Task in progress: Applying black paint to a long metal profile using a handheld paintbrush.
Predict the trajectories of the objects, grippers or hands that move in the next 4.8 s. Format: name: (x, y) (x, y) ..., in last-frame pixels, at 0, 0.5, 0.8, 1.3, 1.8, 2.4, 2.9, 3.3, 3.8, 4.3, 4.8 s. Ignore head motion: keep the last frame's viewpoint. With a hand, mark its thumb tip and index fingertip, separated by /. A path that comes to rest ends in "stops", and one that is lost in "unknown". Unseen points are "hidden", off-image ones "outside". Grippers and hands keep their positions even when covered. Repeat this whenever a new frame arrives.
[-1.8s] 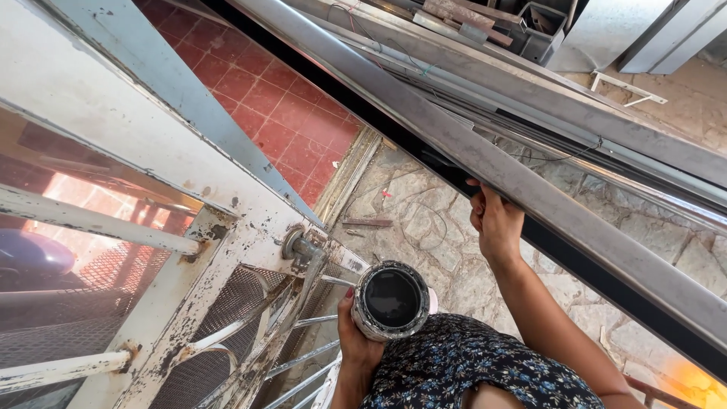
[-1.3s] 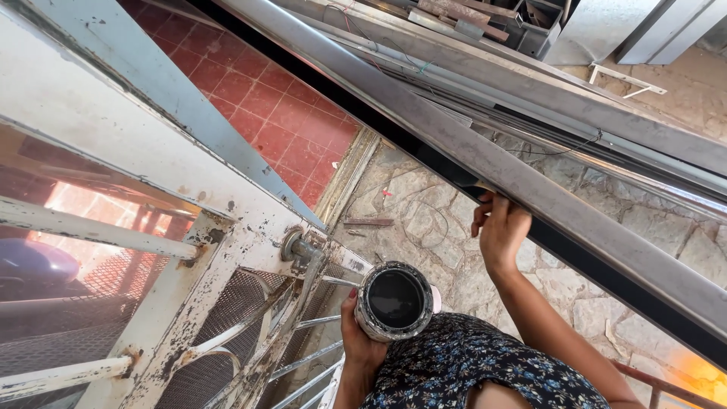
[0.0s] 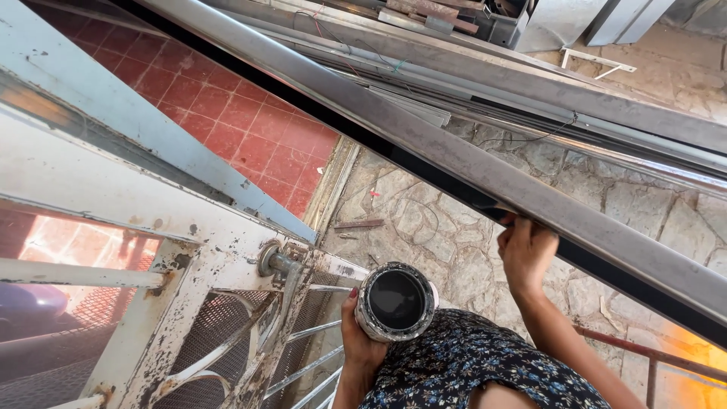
open can of black paint: (395, 301) (399, 305) (403, 302) (411, 300) (399, 315) (384, 318) (385, 325) (382, 327) (381, 322) (386, 320) (366, 338)
wooden-handled paintbrush: (507, 210) (488, 197) (525, 220) (585, 253) (421, 159) (442, 174) (404, 149) (437, 171) (422, 162) (429, 166) (366, 131)
left hand: (355, 295)/(364, 285) (360, 295)/(368, 287) (366, 292)/(374, 283) (373, 287)/(381, 279) (360, 306)/(370, 297) (345, 314)/(353, 305) (343, 322)/(356, 311) (340, 323)/(354, 312) (341, 320)/(352, 310) (344, 316)/(352, 305) (328, 335)/(353, 317)
right hand: (524, 211)/(504, 227) (499, 197)/(484, 197) (543, 217)/(527, 226) (600, 252)/(576, 255) (434, 162)/(422, 162) (454, 177)/(444, 174) (413, 156)/(407, 144) (447, 167)/(428, 182) (431, 171)/(416, 165) (440, 168)/(427, 162) (378, 135)/(357, 138)

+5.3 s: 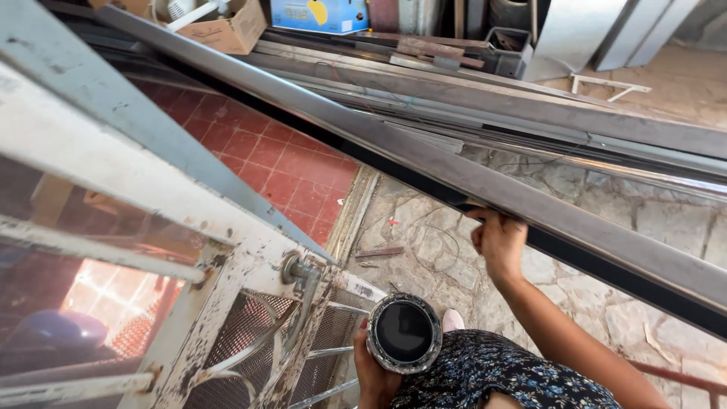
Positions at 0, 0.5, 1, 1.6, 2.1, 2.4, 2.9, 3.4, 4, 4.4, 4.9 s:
open can of black paint: (404, 333) (423, 323) (417, 337) (386, 368) (449, 362) (564, 394) outside outside (604, 394) (510, 341) (444, 321)
wooden-handled paintbrush: (477, 206) (614, 269) (559, 246) (489, 201) (680, 289) outside outside outside outside (718, 387) (482, 323)
left hand: (366, 325)/(380, 313) (387, 307)/(399, 299) (382, 316)/(399, 308) (372, 369)/(361, 346) (430, 345)/(436, 331) (534, 355)/(559, 363) (602, 383)/(627, 383) (665, 397)/(693, 404) (556, 367)/(573, 363) (469, 321)/(480, 311) (404, 296)/(427, 284)
right hand: (490, 218)/(470, 217) (633, 278)/(615, 283) (575, 248)/(554, 247) (501, 207)/(483, 210) (701, 295)/(676, 297) outside outside outside outside outside (495, 347)/(501, 313)

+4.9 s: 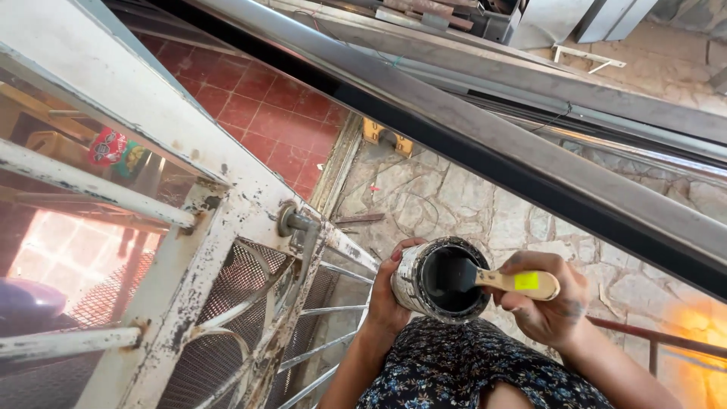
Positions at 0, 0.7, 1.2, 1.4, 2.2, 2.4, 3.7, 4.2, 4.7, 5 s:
open can of black paint: (442, 279) (419, 224) (402, 202) (392, 193) (387, 200) (392, 202) (399, 269) stops
wooden-handled paintbrush: (491, 278) (483, 187) (444, 137) (437, 138) (479, 146) (473, 143) (332, 86) (331, 81) (366, 100) (331, 82)
left hand: (401, 255)/(423, 243) (378, 215)/(394, 199) (359, 202)/(367, 190) (350, 198)/(358, 183) (345, 204)/(350, 196) (350, 205)/(356, 197) (356, 270)/(370, 248) (358, 270)/(373, 249) (355, 264)/(372, 243) (354, 263)/(373, 244)
right hand: (506, 302)/(510, 268) (533, 158)/(508, 167) (476, 109)/(463, 148) (463, 109)/(458, 146) (512, 113)/(516, 134) (506, 113)/(506, 138) (333, 92)/(331, 81) (338, 83)/(334, 79) (373, 94)/(365, 97) (338, 86)/(326, 91)

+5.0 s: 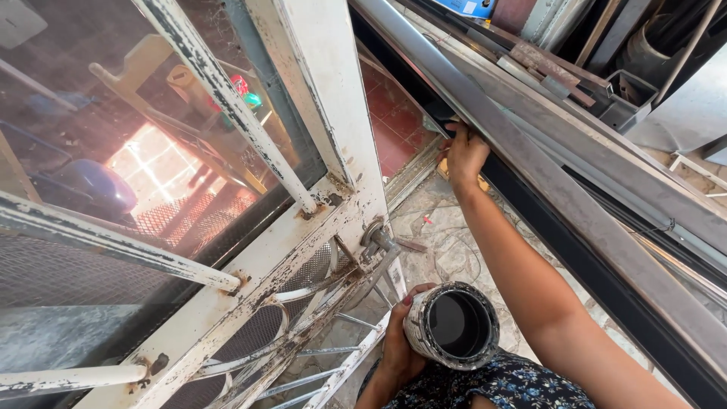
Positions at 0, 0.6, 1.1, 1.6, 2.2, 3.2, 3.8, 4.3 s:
open can of black paint: (452, 326) (465, 321) (435, 321) (445, 331) (444, 351) (434, 357) (476, 376) outside
wooden-handled paintbrush: (454, 122) (498, 169) (500, 168) (610, 279) outside (624, 286) outside outside
left hand: (411, 300)/(435, 289) (428, 293)/(451, 282) (398, 291)/(425, 284) (415, 298)/(437, 299) (417, 314)/(432, 313) (404, 323)/(432, 324) (461, 337)/(486, 351) (535, 382)/(562, 402)
right hand: (460, 128)/(446, 128) (507, 175)/(496, 172) (506, 176)/(499, 167) (621, 291)/(605, 280) outside (638, 292)/(634, 287) outside outside

